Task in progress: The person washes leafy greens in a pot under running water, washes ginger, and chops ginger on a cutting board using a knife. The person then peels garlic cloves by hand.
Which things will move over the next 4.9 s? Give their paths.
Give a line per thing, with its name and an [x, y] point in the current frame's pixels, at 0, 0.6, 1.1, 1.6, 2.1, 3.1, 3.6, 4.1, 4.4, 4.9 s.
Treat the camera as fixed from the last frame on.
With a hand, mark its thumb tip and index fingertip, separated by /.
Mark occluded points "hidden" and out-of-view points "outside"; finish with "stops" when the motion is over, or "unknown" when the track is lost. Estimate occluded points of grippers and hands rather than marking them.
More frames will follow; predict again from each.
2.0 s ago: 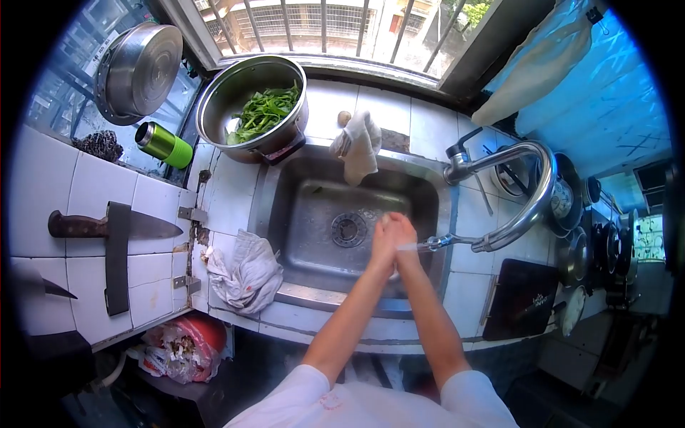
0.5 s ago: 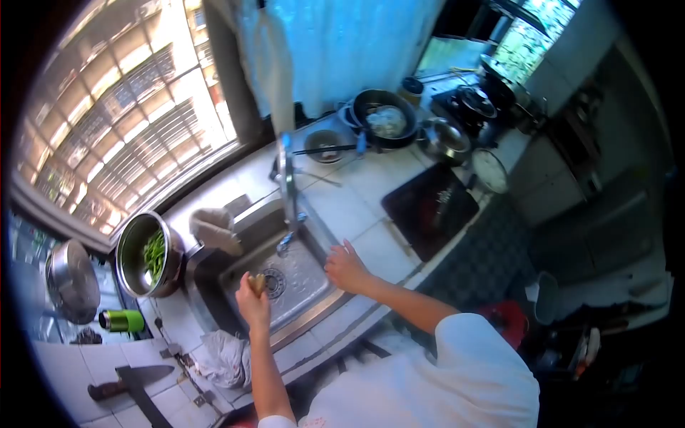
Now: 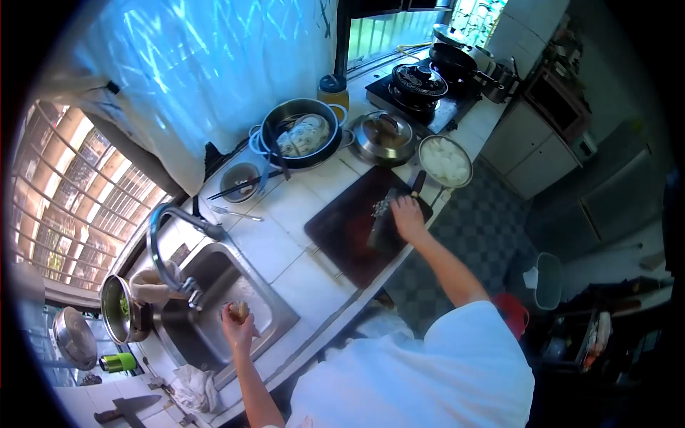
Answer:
ginger root: [239, 311] [360, 235] [371, 228] [371, 228] [371, 228] [381, 220] stops
cleaver with dark wooden handle: [385, 223] [406, 209] [425, 189] [427, 192] [413, 190] [384, 221] [365, 211] [370, 219] [356, 215] [376, 224]
left hand: [251, 314]/[234, 302] [354, 246]/[334, 240] [399, 208]/[394, 209] [396, 203]/[393, 202] [333, 230]/[325, 230] [375, 233]/[368, 242] [370, 237]/[367, 242] stops
right hand: [396, 214]/[393, 203] [423, 206]/[413, 199] [433, 199]/[427, 193] [428, 207]/[422, 202] [426, 219]/[424, 213] [414, 247]/[407, 237] [393, 233]/[390, 230] [405, 242]/[402, 239] [385, 237]/[385, 235] [408, 239]/[406, 237]

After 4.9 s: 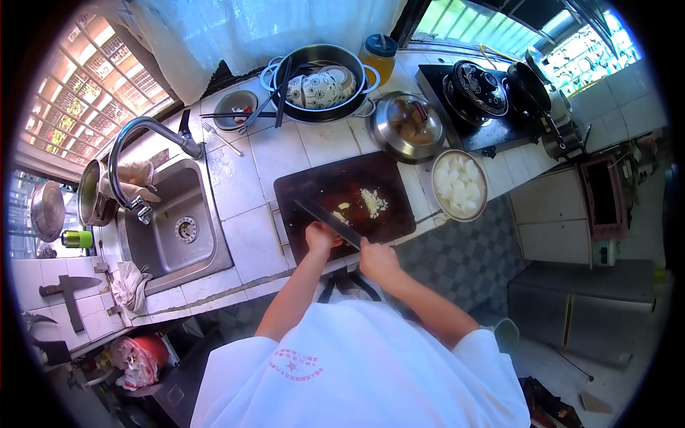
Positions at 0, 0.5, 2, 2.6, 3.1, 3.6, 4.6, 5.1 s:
cleaver with dark wooden handle: [330, 223] [312, 203] [328, 211] [331, 224] [319, 217] [322, 211] [328, 218] [331, 220]
right hand: [366, 249]/[366, 245] [346, 234]/[347, 232] [357, 240]/[359, 240] [369, 252]/[372, 252] [355, 246]/[356, 245] [354, 240]/[356, 239] [365, 247]/[366, 245] [363, 246]/[365, 243]

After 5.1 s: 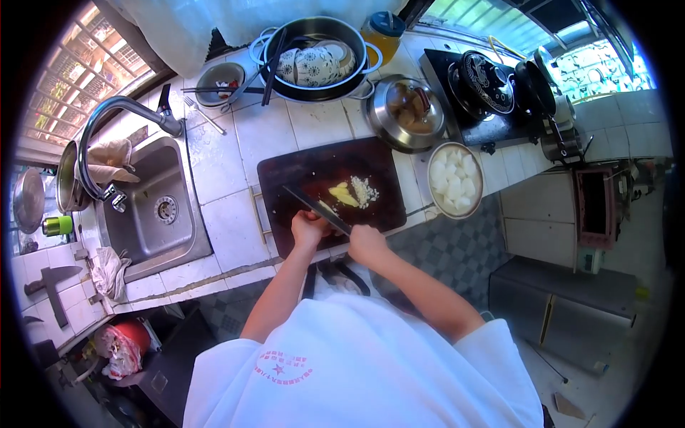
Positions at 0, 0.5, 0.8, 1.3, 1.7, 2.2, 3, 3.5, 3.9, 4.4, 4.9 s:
ginger root: [324, 213] [329, 214] [330, 217] [301, 198] [242, 174] [285, 183] [276, 188] [276, 188] [276, 188] [276, 188] hidden
cleaver with dark wooden handle: [318, 210] [319, 201] [341, 176] [345, 183] [288, 209] [347, 188] [320, 191] [312, 190] [312, 190] [312, 190] hidden
left hand: [328, 215]/[314, 218] [327, 216]/[315, 218] [330, 221]/[322, 210] [305, 211]/[308, 203] [247, 187]/[253, 175] [286, 196]/[293, 188] [267, 215]/[270, 205] [322, 207]/[324, 200] [375, 215]/[380, 208] [448, 280]/[448, 278] [508, 289]/[509, 288]
right hand: [351, 239]/[352, 236] [352, 232]/[355, 229] [367, 217]/[372, 217] [361, 228]/[365, 234] [307, 248]/[311, 252] [362, 234]/[365, 239] [338, 233]/[349, 215] [345, 257]/[355, 243] [409, 314]/[417, 309] [448, 344]/[446, 347] [470, 364]/[468, 363]

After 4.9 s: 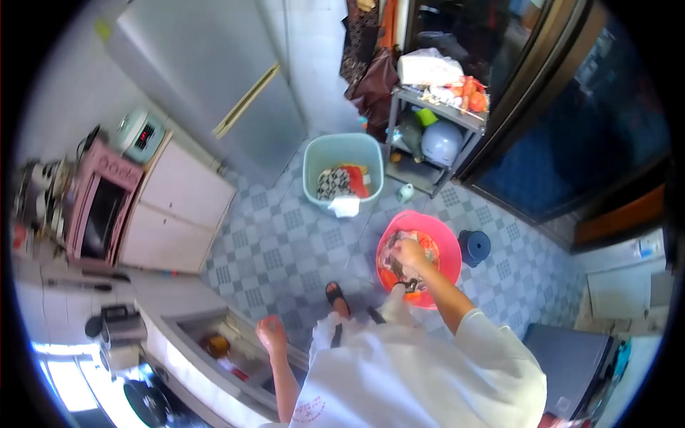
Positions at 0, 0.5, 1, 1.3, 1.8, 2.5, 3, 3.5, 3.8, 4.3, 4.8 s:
garlic bulb: hidden hidden hidden hidden hidden [405, 73] [399, 79] [401, 78] [439, 88] hidden hidden
garlic cloves in papery skin: hidden hidden hidden hidden hidden hidden hidden [386, 74] [369, 88] [334, 123] [253, 212]
left hand: [276, 322]/[273, 319] [310, 204]/[312, 199] [323, 149]/[324, 146] [332, 135]/[334, 132] [338, 130]/[341, 128] [403, 75]/[401, 70] [398, 83]/[399, 76] [381, 71]/[387, 77] [365, 85]/[370, 90] [334, 118]/[336, 123] [253, 216]/[257, 216]
right hand: [393, 250]/[393, 251] [439, 148]/[442, 147] [456, 95]/[456, 97] [458, 99]/[459, 101] [458, 89]/[463, 91] [414, 71]/[405, 81] [403, 75]/[399, 80] [408, 74]/[401, 74] [434, 84]/[439, 88] [401, 103]/[404, 103] [258, 212]/[252, 206]

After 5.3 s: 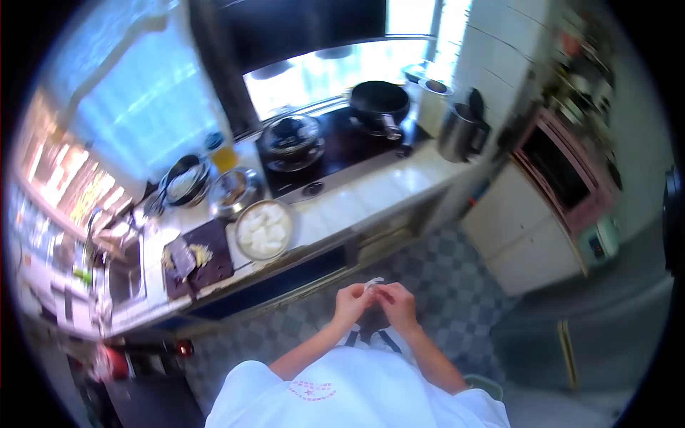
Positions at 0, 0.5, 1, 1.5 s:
garlic cloves in papery skin: [374, 286] [286, 256] [216, 263] [132, 322]
left hand: [372, 289]/[374, 289] [286, 259]/[288, 259] [211, 268]/[215, 267] [129, 329]/[132, 328]
right hand: [380, 296]/[381, 287] [293, 263]/[289, 251] [226, 251]/[223, 254] [134, 310]/[133, 316]

